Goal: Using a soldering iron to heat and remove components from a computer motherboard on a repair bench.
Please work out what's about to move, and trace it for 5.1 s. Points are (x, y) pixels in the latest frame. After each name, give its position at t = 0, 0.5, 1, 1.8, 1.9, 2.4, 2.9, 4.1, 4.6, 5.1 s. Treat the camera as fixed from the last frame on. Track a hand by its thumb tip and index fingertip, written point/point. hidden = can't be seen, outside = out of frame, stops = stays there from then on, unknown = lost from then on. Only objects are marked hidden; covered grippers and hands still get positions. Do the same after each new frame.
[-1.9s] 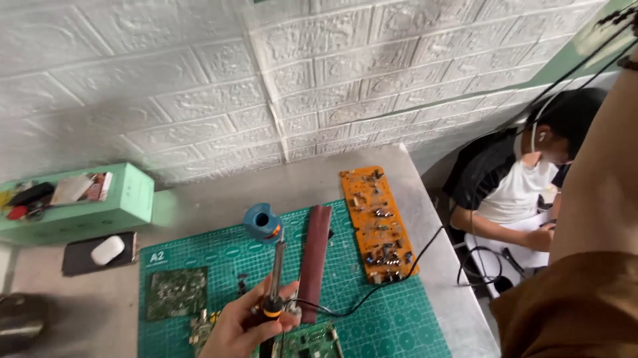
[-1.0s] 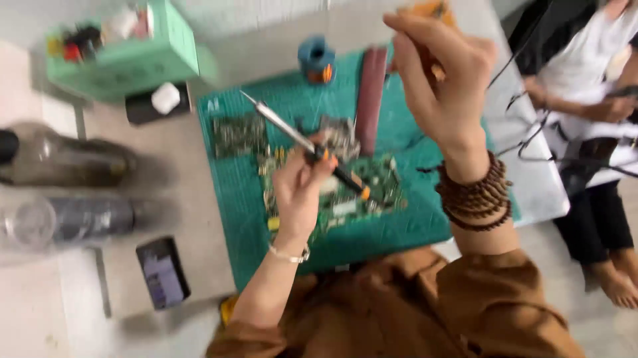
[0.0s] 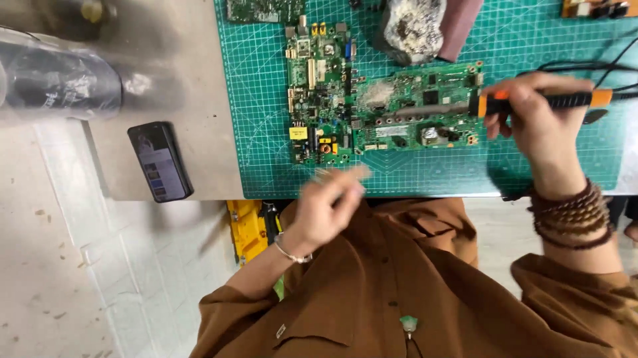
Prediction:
black and orange soldering iron: (482, 105) (479, 81) (470, 84) (514, 51) (516, 51) (529, 66) (527, 75) (486, 91) (486, 90) (500, 96)
left hand: (366, 189)/(376, 177) (311, 329)/(329, 340) (376, 149)/(344, 94) (362, 122)/(322, 76) unknown
right hand: (518, 83)/(497, 94) (505, 56)/(490, 72) (502, 83)/(480, 76) (550, 53)/(525, 44) (554, 56)/(529, 44) (579, 59)/(549, 59) (575, 64)/(545, 66) (519, 73)/(504, 79) (519, 70)/(502, 77) (534, 73)/(517, 85)

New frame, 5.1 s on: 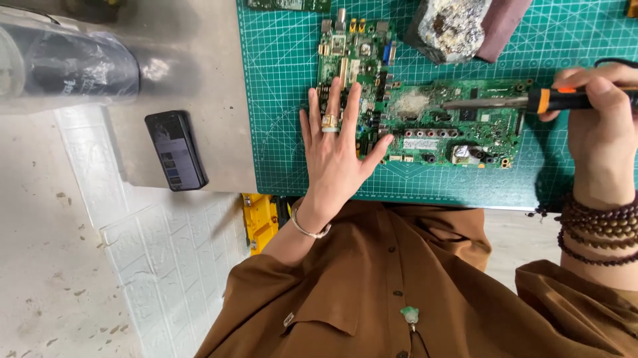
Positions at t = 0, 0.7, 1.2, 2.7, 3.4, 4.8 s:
black and orange soldering iron: (540, 100) (533, 151) (544, 154) stops
left hand: (392, 138)/(355, 87) (404, 77)/(391, 85) (410, 88)/(405, 88) (434, 112)/(424, 109) (384, 69)/(387, 48) (411, 53)/(405, 53)
right hand: (584, 78)/(561, 90) (581, 145)/(555, 143) (593, 147)/(565, 147) stops

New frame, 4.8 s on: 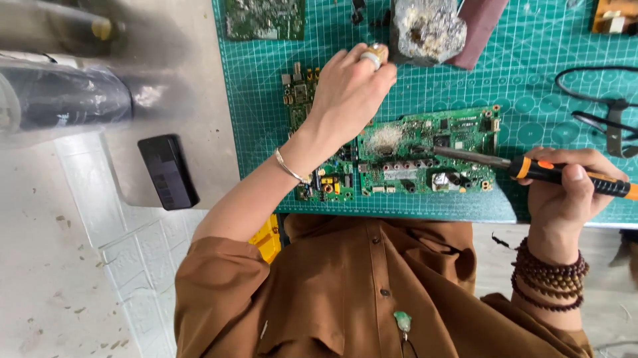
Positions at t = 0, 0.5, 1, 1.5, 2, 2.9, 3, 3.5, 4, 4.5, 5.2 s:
black and orange soldering iron: (521, 167) (522, 168) (518, 168) (518, 170) (520, 169) (522, 170) (521, 169) (513, 159) (505, 145) (499, 148) (502, 150)
green circuit board with yellow transformer and blue port: (319, 134) (319, 134) (319, 134) (319, 134) (319, 134) (319, 134) (319, 134) (319, 134) (319, 134) (319, 134) (295, 127)
left hand: (388, 76)/(382, 76) (395, 84)/(382, 102) (406, 85)/(396, 97) (409, 78)/(396, 100) (385, 113)/(384, 110) (402, 82)/(401, 90) (405, 80)/(403, 87) (388, 142)/(381, 138) (385, 194)/(374, 157) (385, 189)/(368, 173) (336, 176)/(322, 148)
right hand: (567, 160)/(544, 159) (567, 161)/(546, 159) (562, 163)/(542, 161) (564, 166)/(546, 166) (565, 164)/(548, 163) (566, 165)/(548, 165) (566, 165)/(549, 164) (557, 153)/(536, 150) (538, 135)/(523, 139) (537, 138)/(522, 144) (541, 144)/(528, 141)

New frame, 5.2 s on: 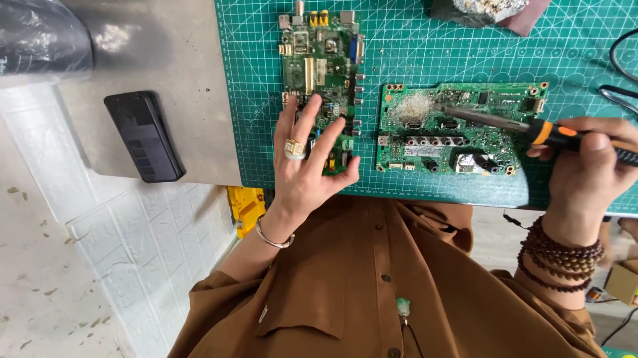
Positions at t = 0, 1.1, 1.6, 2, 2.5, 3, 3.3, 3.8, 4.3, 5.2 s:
left hand: (357, 153)/(345, 121) (369, 68)/(364, 63) (369, 64)/(363, 61) (371, 74)/(364, 67) (374, 71)/(371, 68) (374, 73)/(366, 71) (397, 87)/(394, 81) (405, 103)/(417, 104) (379, 56)/(371, 45) (378, 58)/(370, 51)

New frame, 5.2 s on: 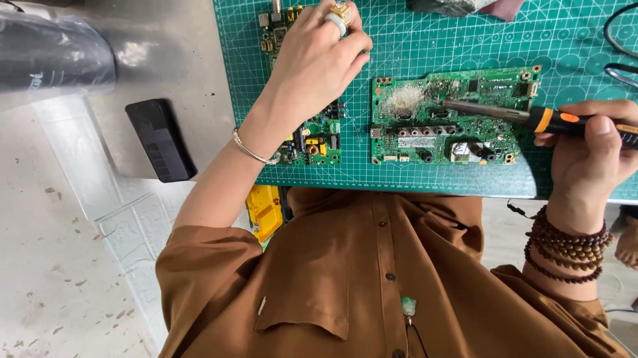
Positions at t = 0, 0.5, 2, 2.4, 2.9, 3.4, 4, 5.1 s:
black and orange soldering iron: (540, 119) (547, 115) (527, 112) (525, 118) (526, 115) (523, 113) stops
green circuit board with yellow transformer and blue port: (303, 85) (303, 85) (303, 85) (311, 85) (321, 84) stops
left hand: (367, 51)/(359, 46) (356, 37)/(359, 42) (388, 174)/(358, 118) (393, 172)/(367, 119) (392, 156)/(379, 122) stops
right hand: (593, 115)/(571, 112) (604, 112)/(573, 105) (577, 110)/(556, 100) (572, 115)/(552, 105) (573, 115)/(555, 103) (567, 110)/(553, 102) (567, 115)/(551, 102) (562, 119)/(548, 107)

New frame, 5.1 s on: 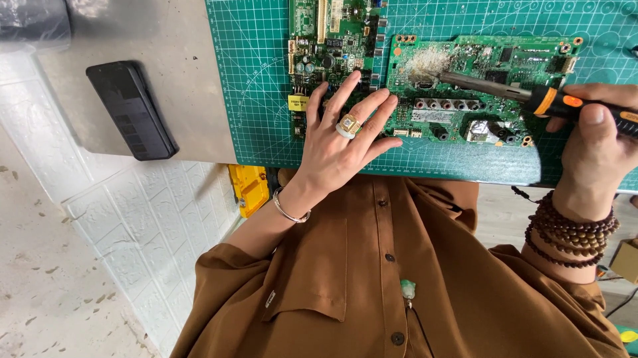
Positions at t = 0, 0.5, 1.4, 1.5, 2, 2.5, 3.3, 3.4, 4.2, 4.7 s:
right hand: (590, 105)/(572, 90) (582, 111)/(569, 96) (589, 105)/(577, 97) (587, 106)/(578, 97) (576, 113)/(568, 92) (575, 106)/(563, 88) (585, 112)/(566, 95) (582, 113)/(568, 94) (562, 116)/(562, 97) (557, 122)/(560, 97)

